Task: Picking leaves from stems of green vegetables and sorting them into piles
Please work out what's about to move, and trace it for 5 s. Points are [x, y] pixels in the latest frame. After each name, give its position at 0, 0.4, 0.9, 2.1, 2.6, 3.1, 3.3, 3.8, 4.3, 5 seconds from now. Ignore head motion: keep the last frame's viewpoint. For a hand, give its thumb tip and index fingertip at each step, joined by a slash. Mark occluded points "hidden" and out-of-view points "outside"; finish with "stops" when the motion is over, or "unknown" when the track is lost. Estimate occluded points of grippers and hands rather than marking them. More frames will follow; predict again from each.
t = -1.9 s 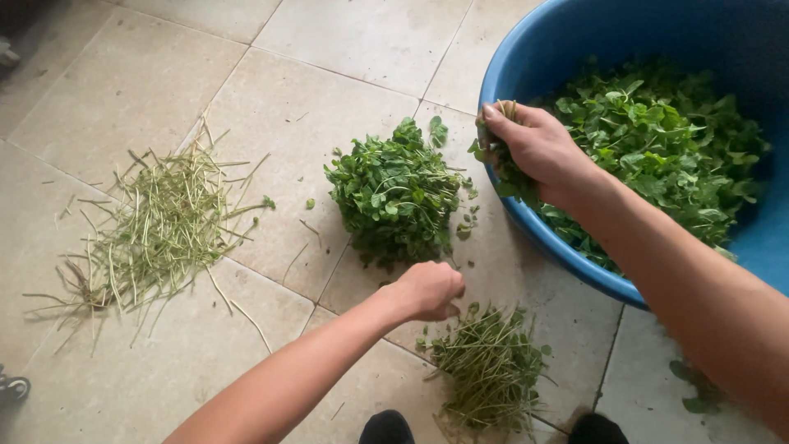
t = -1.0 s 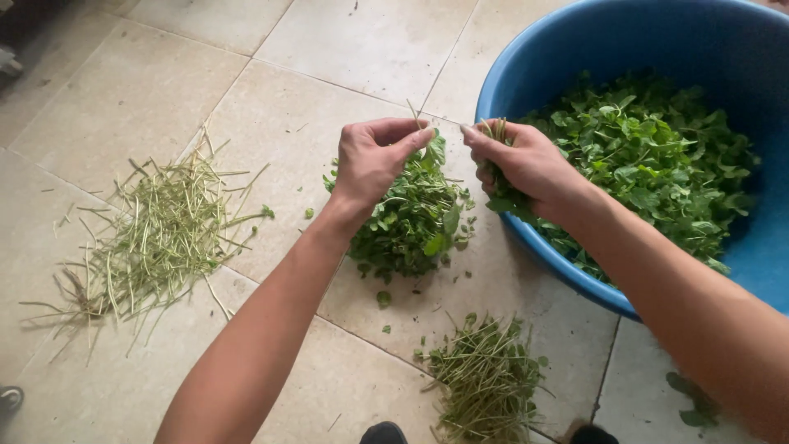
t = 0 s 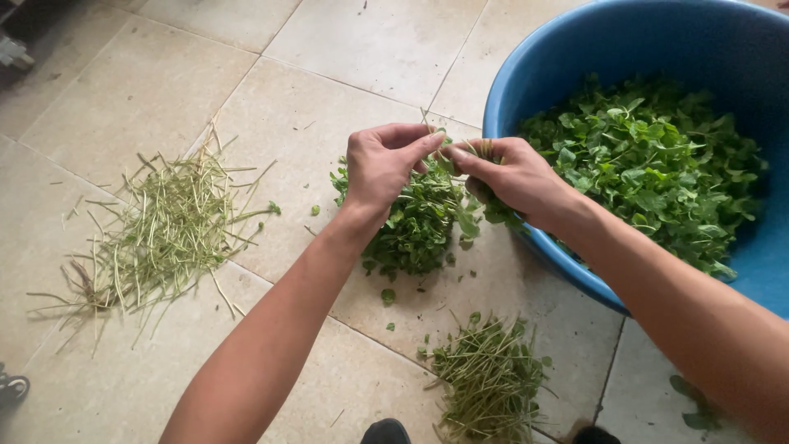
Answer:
bunch of green leafy tips: [492, 183] [490, 171] [499, 166] [497, 152] [522, 148] [525, 156] [526, 162] [523, 171] [475, 162] [483, 166]
thin leafy green sprig: [455, 175] [457, 176] [407, 141] [434, 116] hidden hidden hidden hidden hidden hidden
left hand: [441, 135]/[427, 126] [443, 138]/[434, 128] [366, 101]/[358, 102] [406, 97]/[397, 97] [478, 221]/[474, 208] [436, 183]/[442, 188] [427, 181]/[433, 182] [427, 131]/[432, 125] [419, 118]/[416, 119] [432, 125]/[417, 119]
right hand: [458, 151]/[452, 165] [454, 150]/[454, 166] [468, 167]/[459, 153] [465, 137]/[460, 128] [518, 107]/[508, 121] [513, 115]/[507, 126] [512, 117]/[507, 128] [494, 130]/[496, 140] [428, 139]/[425, 124] [453, 139]/[447, 144]

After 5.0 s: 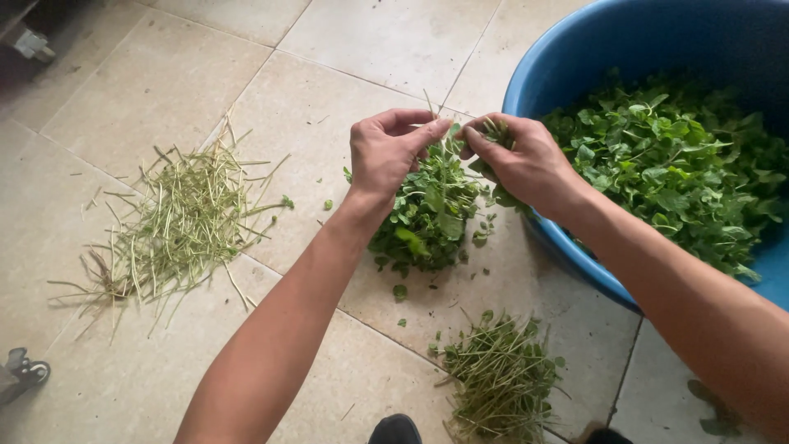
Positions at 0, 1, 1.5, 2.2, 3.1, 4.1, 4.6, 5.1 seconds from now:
bunch of green leafy tips: [497, 164] [513, 199] [502, 203] [499, 144] [519, 135] [542, 162] [516, 182] [511, 185]
thin leafy green sprig: [448, 150] [423, 128] [414, 114] [439, 116] [491, 142] hidden hidden hidden
thin leafy green sprig: hidden hidden hidden hidden hidden hidden [452, 138] [476, 152]
left hand: [445, 121]/[430, 116] [380, 89]/[367, 101] [371, 77]/[360, 91] [424, 94]/[413, 102] [480, 135]/[474, 131] [423, 180]/[427, 185] [440, 164]/[439, 156] [469, 182]/[470, 173]
right hand: [467, 136]/[460, 141] [481, 167]/[472, 166] [467, 164]/[466, 170] [470, 141]/[463, 125] [497, 114]/[494, 120] [513, 127]/[515, 138] [483, 146]/[479, 149] [474, 149]/[468, 157]

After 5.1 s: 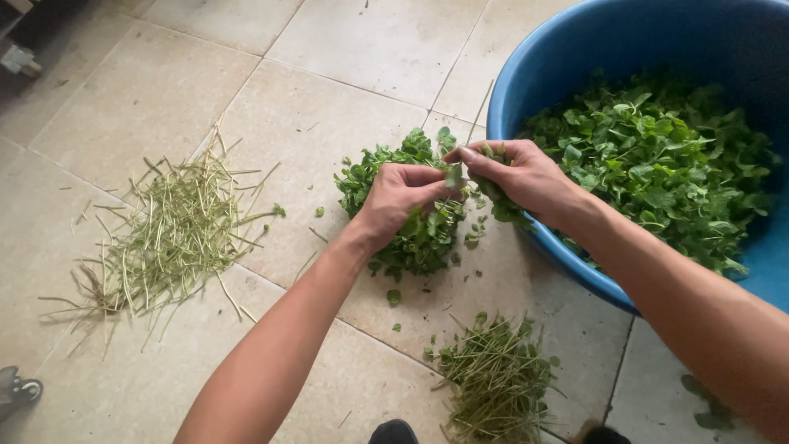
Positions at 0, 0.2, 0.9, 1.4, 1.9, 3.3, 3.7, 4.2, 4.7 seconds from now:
bunch of green leafy tips: [497, 190] [490, 184] [492, 167] [519, 178] [476, 184] [521, 162] [525, 166] [512, 177] [486, 176]
thin leafy green sprig: [462, 158] [468, 157] [467, 157] [403, 144] [418, 154] hidden hidden hidden hidden
thin leafy green sprig: hidden hidden hidden hidden hidden hidden hidden [422, 147] [458, 168]
left hand: [456, 187]/[458, 178] [456, 186]/[456, 178] [443, 180]/[449, 176] [391, 157]/[393, 160] [412, 143]/[408, 147] [471, 341]/[477, 326] [449, 189]/[450, 187] [420, 124]/[409, 125] [448, 142]/[440, 138]
right hand: [459, 155]/[455, 163] [445, 175]/[446, 172] [456, 172]/[461, 175] [490, 143]/[483, 154] [449, 194]/[448, 192] [505, 124]/[504, 140] [507, 125]/[502, 138] [488, 138]/[487, 151] [447, 159]/[447, 167]

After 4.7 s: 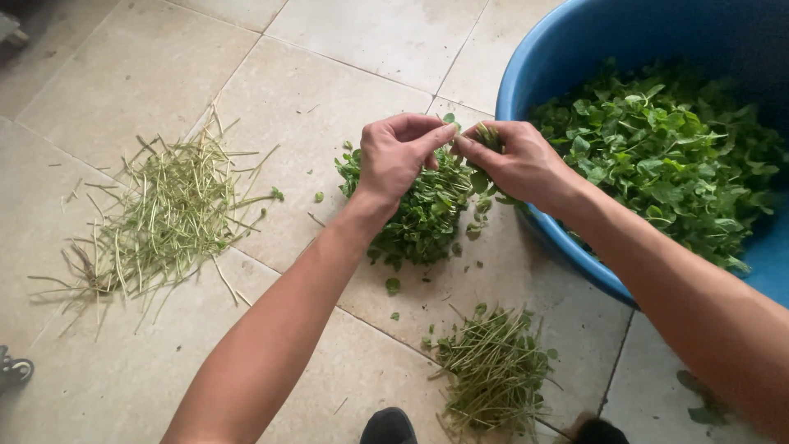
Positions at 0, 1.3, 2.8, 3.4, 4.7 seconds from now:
bunch of green leafy tips: [491, 163] [534, 155] [514, 174] [524, 166] [462, 172]
left hand: [453, 128]/[445, 124] [435, 180]/[443, 180] [469, 233]/[473, 232] [437, 184]/[443, 187] [393, 60]/[388, 50]
right hand: [451, 145]/[451, 154] [513, 116]/[509, 128] [492, 137]/[488, 149] [500, 132]/[500, 140] [417, 164]/[410, 152]

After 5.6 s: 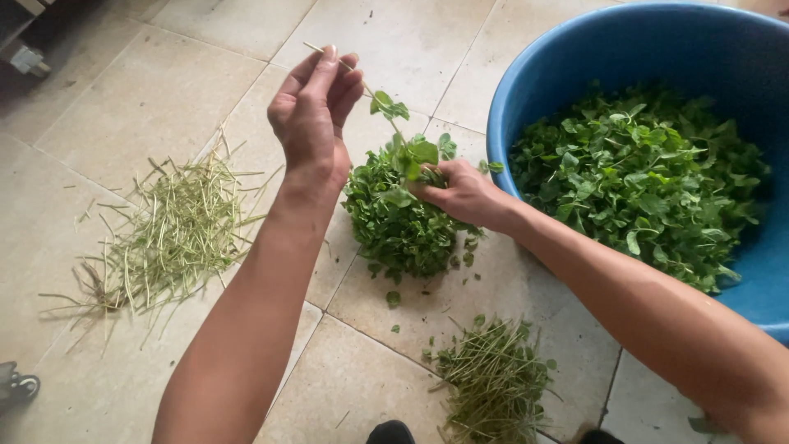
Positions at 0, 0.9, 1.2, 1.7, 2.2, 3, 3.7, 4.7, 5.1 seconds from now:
bunch of green leafy tips: [444, 192] [458, 160] [463, 160] [461, 160] [480, 163] [475, 164] [473, 157] [484, 153] [518, 157]
long leafy green sprig: [385, 111] [421, 144] [428, 144] [426, 149] [422, 149] [401, 132] [421, 130] [420, 122] hidden
left hand: [328, 58]/[327, 51] [398, 97]/[394, 97] [424, 121]/[411, 112] [421, 123]/[409, 115] [406, 108]/[398, 104] [362, 97]/[356, 94] [395, 107]/[386, 112] [394, 106]/[384, 105] [472, 257]/[471, 247]
right hand: [410, 189]/[406, 195] [424, 153]/[421, 150] [434, 153]/[433, 153] [428, 162]/[426, 156] [452, 133]/[448, 140] [452, 167]/[450, 174] [447, 151]/[444, 144] [458, 150]/[457, 156] [508, 110]/[507, 135]

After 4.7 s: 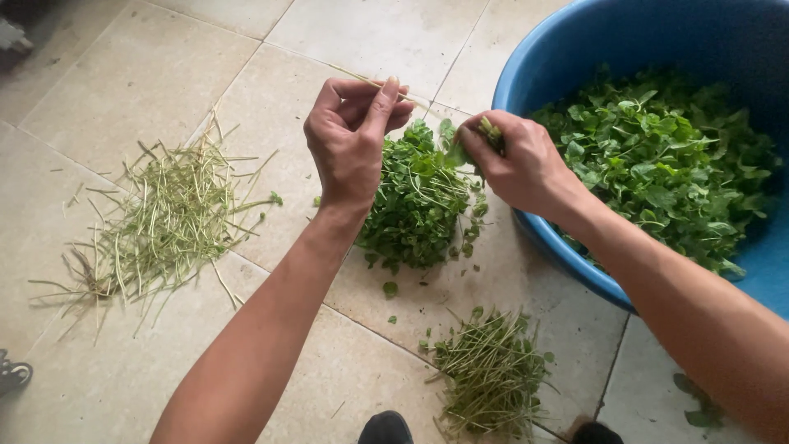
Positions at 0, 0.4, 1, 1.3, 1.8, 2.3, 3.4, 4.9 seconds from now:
bunch of green leafy tips: [489, 142] [525, 145] [532, 162] [528, 170] [471, 164] [474, 179] [481, 176] hidden
thin leafy green sprig: hidden hidden hidden [427, 126] [429, 145] [444, 167] [440, 133] hidden
left hand: [394, 91]/[383, 90] [476, 250]/[474, 240] [449, 219]/[452, 219] [430, 103]/[429, 100] [429, 110]/[415, 108] [438, 114]/[431, 113] [430, 106]/[426, 110] [448, 161]/[451, 161]
right hand: [462, 139]/[460, 145] [515, 95]/[514, 122] [506, 138]/[501, 117] [494, 142]/[487, 128] [423, 172]/[429, 155] [442, 154]/[439, 170] [447, 151]/[443, 151] [575, 101]/[561, 95]

